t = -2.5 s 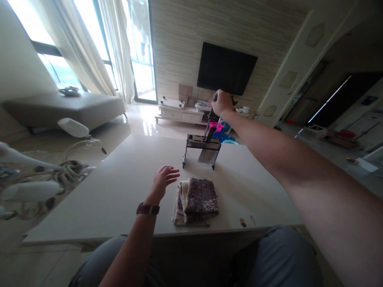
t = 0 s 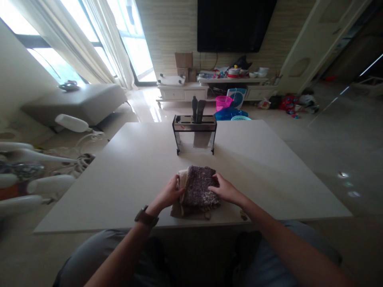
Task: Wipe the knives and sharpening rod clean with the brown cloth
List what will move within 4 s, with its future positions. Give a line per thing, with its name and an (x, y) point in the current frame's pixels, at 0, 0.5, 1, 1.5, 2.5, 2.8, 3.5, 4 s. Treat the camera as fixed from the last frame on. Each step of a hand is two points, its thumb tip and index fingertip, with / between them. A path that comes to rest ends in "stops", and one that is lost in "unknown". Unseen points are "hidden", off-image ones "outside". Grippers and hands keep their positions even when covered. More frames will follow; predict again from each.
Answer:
left hand: (186, 188)/(183, 181) (183, 190)/(188, 183) (185, 183)/(187, 184) (178, 184)/(178, 181) (186, 188)/(183, 184) (185, 187)/(180, 183) (192, 189)/(188, 175) (189, 188)/(191, 177)
right hand: (209, 188)/(211, 179) (214, 182)/(215, 172) (213, 191)/(207, 182) (214, 195)/(207, 184) (211, 198)/(205, 186) (211, 198)/(205, 187) (210, 198)/(205, 186) (210, 180)/(201, 183)

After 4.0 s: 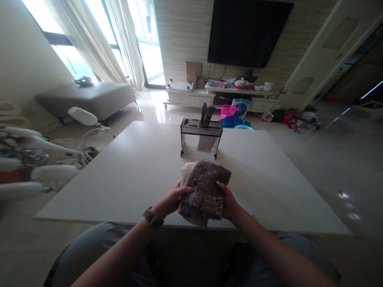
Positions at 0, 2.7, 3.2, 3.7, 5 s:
brown patterned cloth: (204, 191) (218, 185) (205, 195) (200, 209) (200, 206)
black-handled sharpening rod: (203, 120) (202, 180) (190, 193) (193, 199) (197, 202)
left hand: (191, 187)/(194, 177) (196, 142)/(191, 142) (182, 163)/(181, 163) (188, 168)/(184, 169) (187, 169)/(184, 167)
right hand: (212, 183)/(202, 185) (226, 179)/(218, 178) (210, 190)/(204, 192) (211, 201)/(202, 205) (207, 194)/(200, 199)

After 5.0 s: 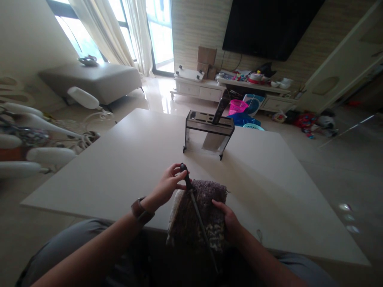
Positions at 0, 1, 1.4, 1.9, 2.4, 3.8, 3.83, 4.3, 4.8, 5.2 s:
brown patterned cloth: (200, 214) (197, 214) (196, 214) (196, 215) (196, 215) (195, 224) (195, 225) (197, 230) (211, 199) (220, 194)
black-handled sharpening rod: (197, 211) (193, 201) (192, 200) (192, 199) (190, 197) (195, 194) (195, 195) (183, 185) (162, 146) (206, 177)
left hand: (189, 171)/(186, 168) (185, 167)/(184, 163) (183, 165)/(182, 161) (183, 165)/(182, 161) (180, 162)/(179, 160) (196, 181)/(195, 176) (196, 181)/(195, 176) (174, 157)/(173, 153) (136, 140)/(132, 144) (193, 186)/(182, 184)
right hand: (208, 201)/(200, 205) (207, 202)/(199, 202) (207, 203)/(199, 203) (208, 204)/(198, 202) (207, 206)/(198, 205) (200, 222)/(200, 197) (200, 222)/(200, 196) (197, 224)/(192, 218) (218, 198)/(214, 193) (234, 183)/(222, 182)

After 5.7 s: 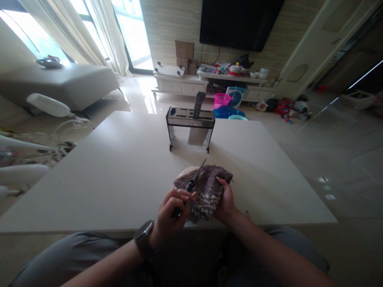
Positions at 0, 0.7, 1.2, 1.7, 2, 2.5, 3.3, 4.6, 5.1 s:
brown patterned cloth: (205, 190) (210, 180) (209, 181) (208, 178) (206, 177) (207, 179) (226, 167) (226, 169) (214, 179)
black-handled sharpening rod: (194, 181) (213, 184) (209, 183) (203, 178) (201, 178) (209, 183) (214, 186) (209, 185) (203, 176)
left hand: (188, 207)/(184, 214) (202, 221)/(208, 218) (205, 203)/(203, 208) (201, 199)/(200, 203) (200, 198)/(200, 203) (201, 205)/(200, 207) (200, 205)/(197, 207) (197, 198)/(193, 203) (194, 193)/(191, 198)
right hand: (215, 177)/(202, 178) (220, 173)/(213, 172) (217, 175)/(214, 175) (217, 180)/(216, 174) (223, 174)/(215, 173) (212, 187)/(207, 179) (228, 163)/(226, 160) (229, 165)/(227, 164) (218, 176)/(214, 173)

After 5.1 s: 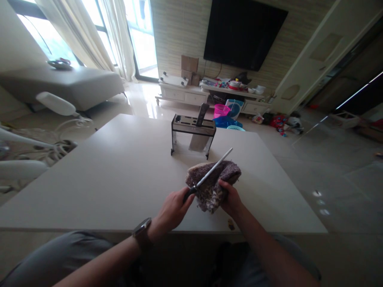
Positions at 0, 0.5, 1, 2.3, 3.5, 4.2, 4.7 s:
brown patterned cloth: (213, 183) (207, 186) (207, 185) (215, 177) (214, 178) (212, 183) (229, 173)
black-handled sharpening rod: (203, 180) (203, 184) (203, 183) (206, 190) (206, 191) (207, 192) (210, 192)
left hand: (194, 195)/(190, 201) (194, 199)/(192, 202) (194, 199)/(191, 202) (199, 206)/(196, 210) (199, 206)/(196, 212) (199, 208)/(196, 212) (200, 210)/(195, 215)
right hand: (217, 181)/(214, 178) (209, 186)/(206, 184) (211, 185)/(206, 184) (214, 178)/(217, 174) (214, 178)/(215, 176) (211, 183)/(213, 180) (228, 171)/(229, 168)

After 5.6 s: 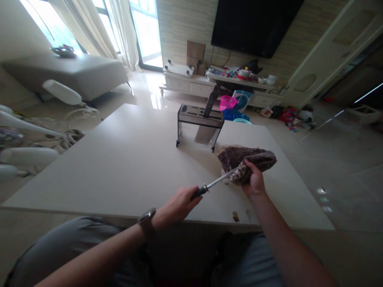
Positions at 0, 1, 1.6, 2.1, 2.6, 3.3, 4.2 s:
brown patterned cloth: (245, 162) (235, 164) (211, 176) (243, 162) (215, 174) (242, 162) (221, 169)
left hand: (202, 198)/(198, 202) (202, 189)/(197, 199) (204, 190)/(199, 198) (206, 196)/(202, 199) (203, 193)/(199, 193) (204, 196)/(199, 196) (200, 186)/(199, 195)
right hand: (243, 160)/(244, 158) (232, 164)/(236, 162) (208, 180)/(211, 174) (241, 161)/(245, 158) (212, 177)/(215, 172) (239, 162)/(241, 159) (219, 171)/(223, 167)

